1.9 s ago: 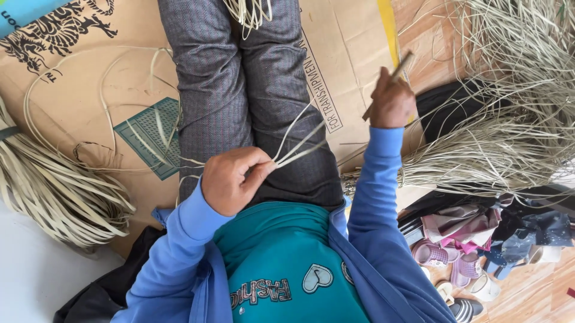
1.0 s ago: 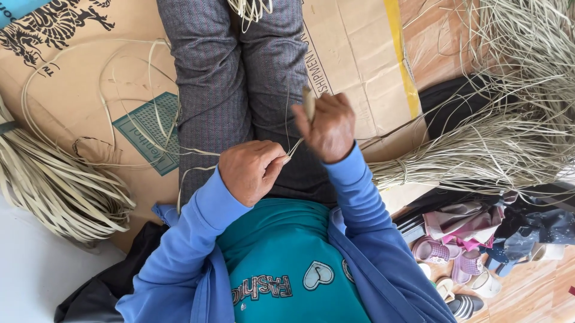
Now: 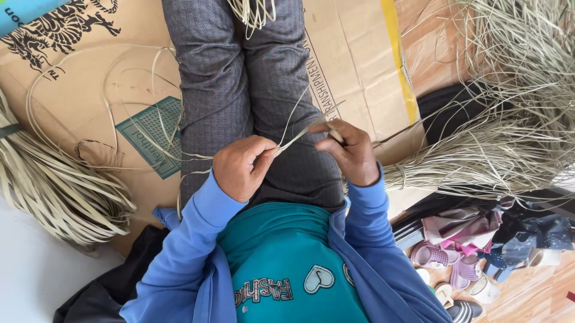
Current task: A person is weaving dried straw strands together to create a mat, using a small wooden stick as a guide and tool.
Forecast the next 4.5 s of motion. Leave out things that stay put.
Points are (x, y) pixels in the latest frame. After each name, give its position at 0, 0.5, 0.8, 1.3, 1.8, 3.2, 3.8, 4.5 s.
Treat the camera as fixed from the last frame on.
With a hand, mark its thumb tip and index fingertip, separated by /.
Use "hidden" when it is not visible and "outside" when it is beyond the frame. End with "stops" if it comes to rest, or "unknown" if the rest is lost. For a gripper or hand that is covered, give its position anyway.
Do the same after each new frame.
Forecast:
small flat wooden stick: (337, 136) (320, 126) (310, 142) (322, 133) (283, 132) (290, 137) (334, 138) (357, 108)
few long straw strands: (279, 150) (279, 146) (276, 139) (273, 133) (276, 132) (274, 135) (257, 134) (280, 149)
left hand: (278, 148)/(276, 153) (277, 145)/(277, 149) (274, 139)/(273, 141) (269, 133)/(271, 135) (273, 133)/(273, 135) (273, 137)/(272, 139) (255, 132)/(252, 140) (284, 145)/(284, 152)
right hand: (310, 141)/(310, 125) (307, 135)/(305, 115) (306, 148)/(299, 138) (333, 125)/(308, 128) (284, 137)/(276, 150) (287, 142)/(287, 152) (338, 132)/(333, 158) (344, 120)/(351, 119)

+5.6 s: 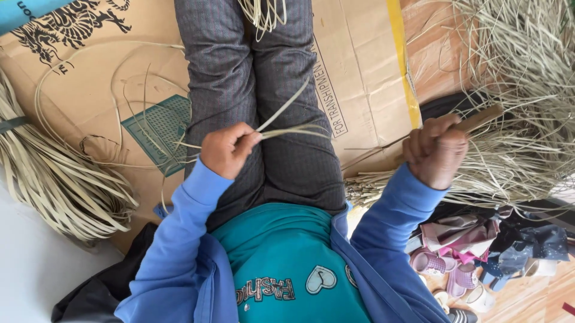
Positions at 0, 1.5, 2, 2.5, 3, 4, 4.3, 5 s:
small flat wooden stick: (454, 131) (328, 135) (302, 135) (337, 137) (412, 164) (427, 149) (305, 130) (312, 142)
few long straw strands: (259, 135) (279, 132) (285, 133) (259, 126) (231, 106) (213, 114) (264, 124) (268, 135)
left hand: (259, 136)/(253, 144) (280, 132)/(280, 135) (286, 134)/(286, 139) (256, 123)/(254, 131) (231, 105)/(231, 114) (214, 114)/(214, 122) (262, 124)/(261, 129) (266, 127)/(266, 136)
right hand: (443, 123)/(437, 135) (326, 145)/(321, 133) (299, 142)/(298, 142) (340, 134)/(332, 155) (425, 165)/(397, 184) (438, 146)/(411, 168) (304, 138)/(300, 139) (313, 140)/(313, 164)

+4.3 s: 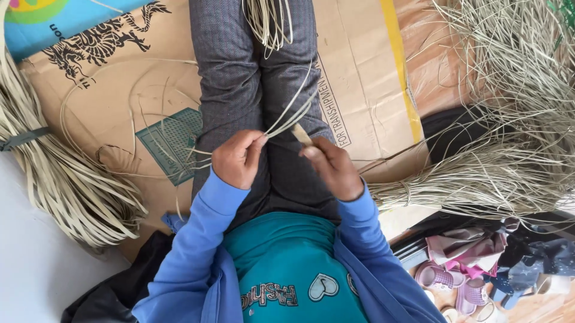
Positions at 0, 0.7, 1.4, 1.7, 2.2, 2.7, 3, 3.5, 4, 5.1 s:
small flat wooden stick: (306, 142) (313, 153) (289, 138) (291, 128) (291, 97) (298, 108) (333, 120) (436, 133) (333, 110) (369, 96)
few long straw strands: (267, 135) (271, 146) (270, 138) (272, 129) (287, 109) (285, 113) (253, 97) (210, 85) (282, 109) (270, 132)
left hand: (265, 136)/(264, 140) (269, 138)/(269, 147) (267, 140)/(269, 145) (268, 131)/(271, 132) (287, 112)/(286, 113) (286, 113)/(281, 118) (250, 98)/(246, 103) (210, 83)/(213, 91) (282, 106)/(284, 113) (270, 131)/(270, 137)
right hand: (305, 149)/(301, 150) (314, 150)/(314, 174) (287, 142)/(293, 150) (288, 132)/(292, 142) (296, 97)/(292, 117) (301, 109)/(304, 135) (336, 110)/(330, 139) (433, 117)/(416, 151) (330, 96)/(329, 95) (370, 91)/(375, 76)

